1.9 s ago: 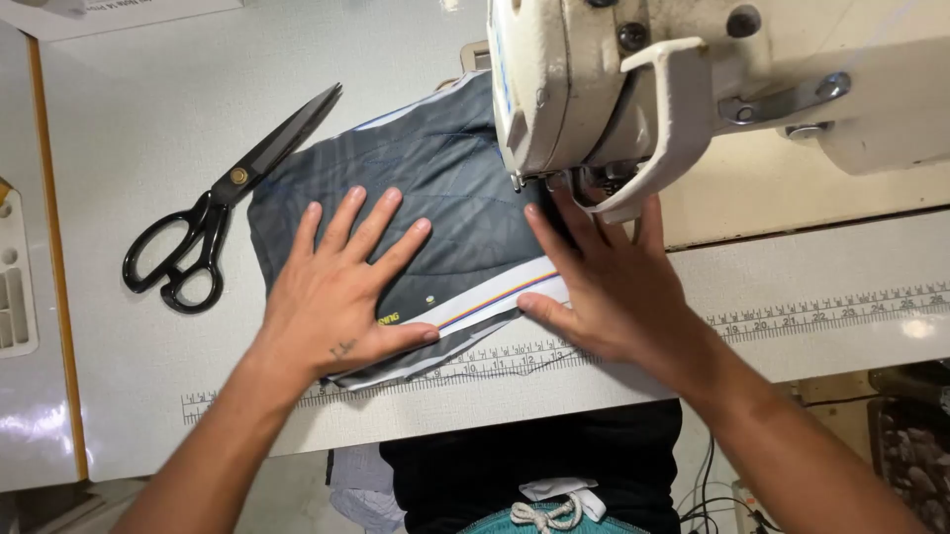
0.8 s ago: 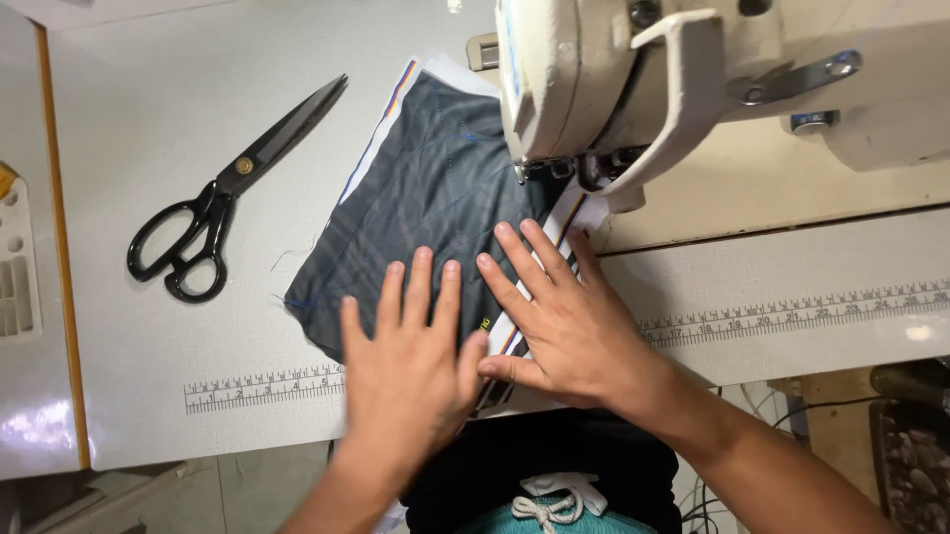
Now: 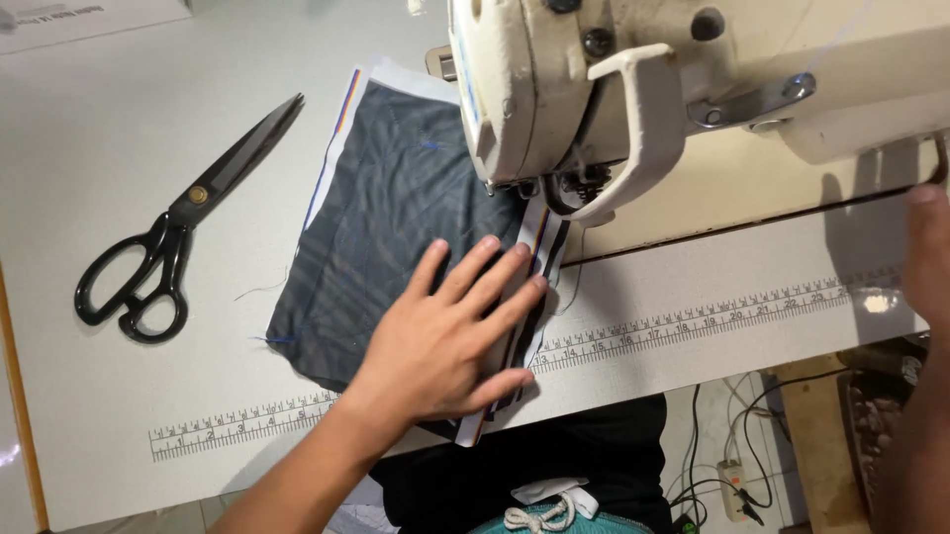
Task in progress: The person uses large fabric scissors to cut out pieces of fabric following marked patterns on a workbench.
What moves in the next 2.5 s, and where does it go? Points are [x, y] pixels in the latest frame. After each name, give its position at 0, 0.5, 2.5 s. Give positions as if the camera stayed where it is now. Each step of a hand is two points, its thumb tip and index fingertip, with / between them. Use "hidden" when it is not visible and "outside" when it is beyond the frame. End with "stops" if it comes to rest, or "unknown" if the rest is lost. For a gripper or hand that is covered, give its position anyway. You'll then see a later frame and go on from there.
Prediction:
dark gray fabric piece with white striped edges: [413, 245] [424, 254] [428, 274]
left hand: [536, 381]/[543, 281] [548, 389]/[552, 292] [553, 410]/[551, 311]
right hand: [887, 205]/[903, 221] [855, 221]/[924, 170] [871, 213]/[861, 214]

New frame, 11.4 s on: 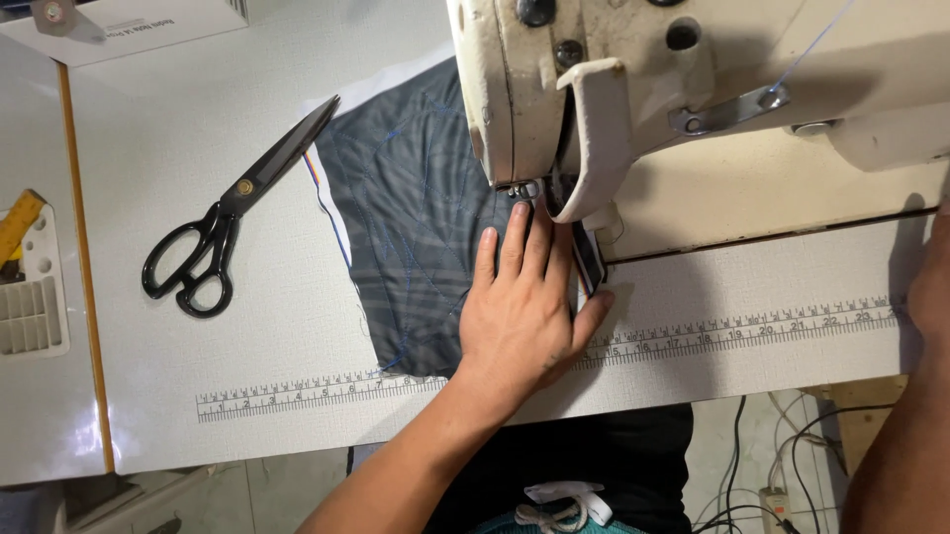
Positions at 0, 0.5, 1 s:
dark gray fabric piece with white striped edges: [445, 215] [445, 200] [438, 196]
left hand: [610, 296]/[563, 220] [506, 249]/[482, 190] [483, 269]/[456, 175]

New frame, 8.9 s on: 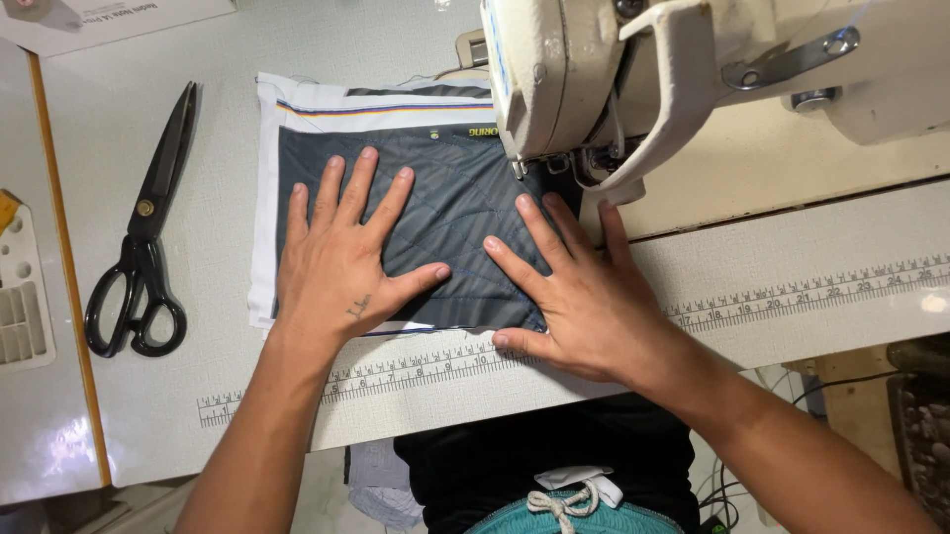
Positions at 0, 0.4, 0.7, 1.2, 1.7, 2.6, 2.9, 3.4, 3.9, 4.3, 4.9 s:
dark gray fabric piece with white striped edges: [414, 208] [415, 208] [415, 208] [413, 206] [404, 202] [395, 199] [392, 201] [397, 209] [392, 205] [393, 219] [409, 236]
left hand: [446, 270]/[408, 169] [443, 275]/[400, 173] [443, 275]/[400, 173] [444, 276]/[401, 174] [448, 269]/[389, 171] [447, 255]/[372, 175] [447, 278]/[374, 203] [475, 362]/[411, 282] [421, 291]/[397, 203] [438, 317]/[394, 224] [483, 328]/[411, 251]
right hand: [493, 343]/[490, 243] [502, 342]/[494, 243] [502, 341]/[494, 243] [502, 342]/[495, 243] [502, 335]/[500, 235] [501, 322]/[510, 221] [503, 314]/[515, 215] [505, 304]/[528, 205] [503, 295]/[530, 201] [506, 290]/[521, 204] [508, 290]/[520, 210]

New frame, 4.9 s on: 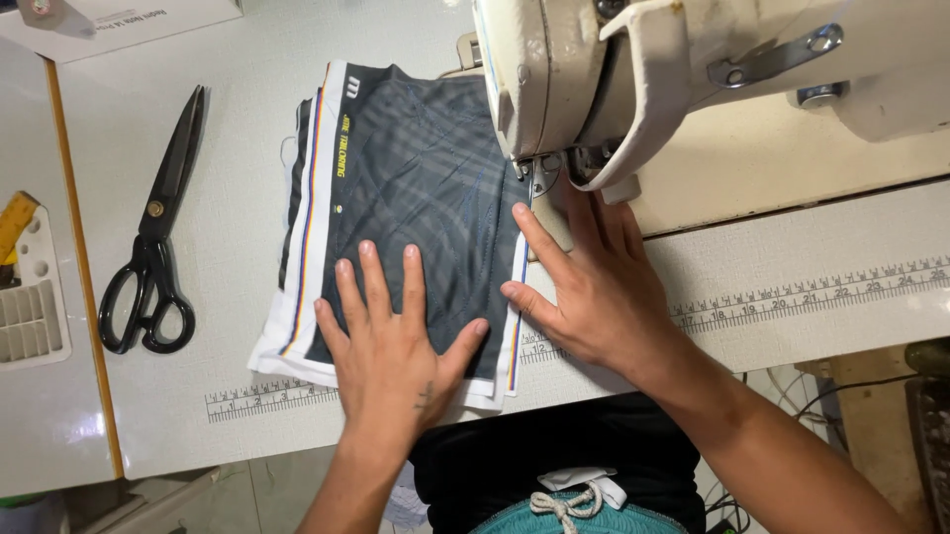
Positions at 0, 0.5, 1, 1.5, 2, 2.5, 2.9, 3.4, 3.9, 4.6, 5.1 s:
dark gray fabric piece with white striped edges: [408, 234] [419, 243] [404, 191] [393, 120] [381, 96] [354, 150] [354, 157] [353, 194] [366, 248] [367, 261] [369, 265]
left hand: [483, 327]/[411, 250] [520, 341]/[474, 268] [518, 299]/[470, 224] [512, 191]/[450, 124] [432, 187]/[409, 102] [436, 216]/[385, 142] [438, 221]/[385, 147] [448, 239]/[378, 179] [486, 290]/[452, 231] [507, 303]/[484, 221] [509, 303]/[484, 221]
right hand: [506, 288]/[518, 209] [511, 391]/[514, 304] [511, 367]/[523, 275] [509, 286]/[533, 204] [513, 281]/[532, 198] [513, 287]/[528, 210] [512, 291]/[526, 214] [511, 290]/[525, 212] [510, 291]/[518, 217] [511, 291]/[512, 230] [510, 291]/[512, 229]

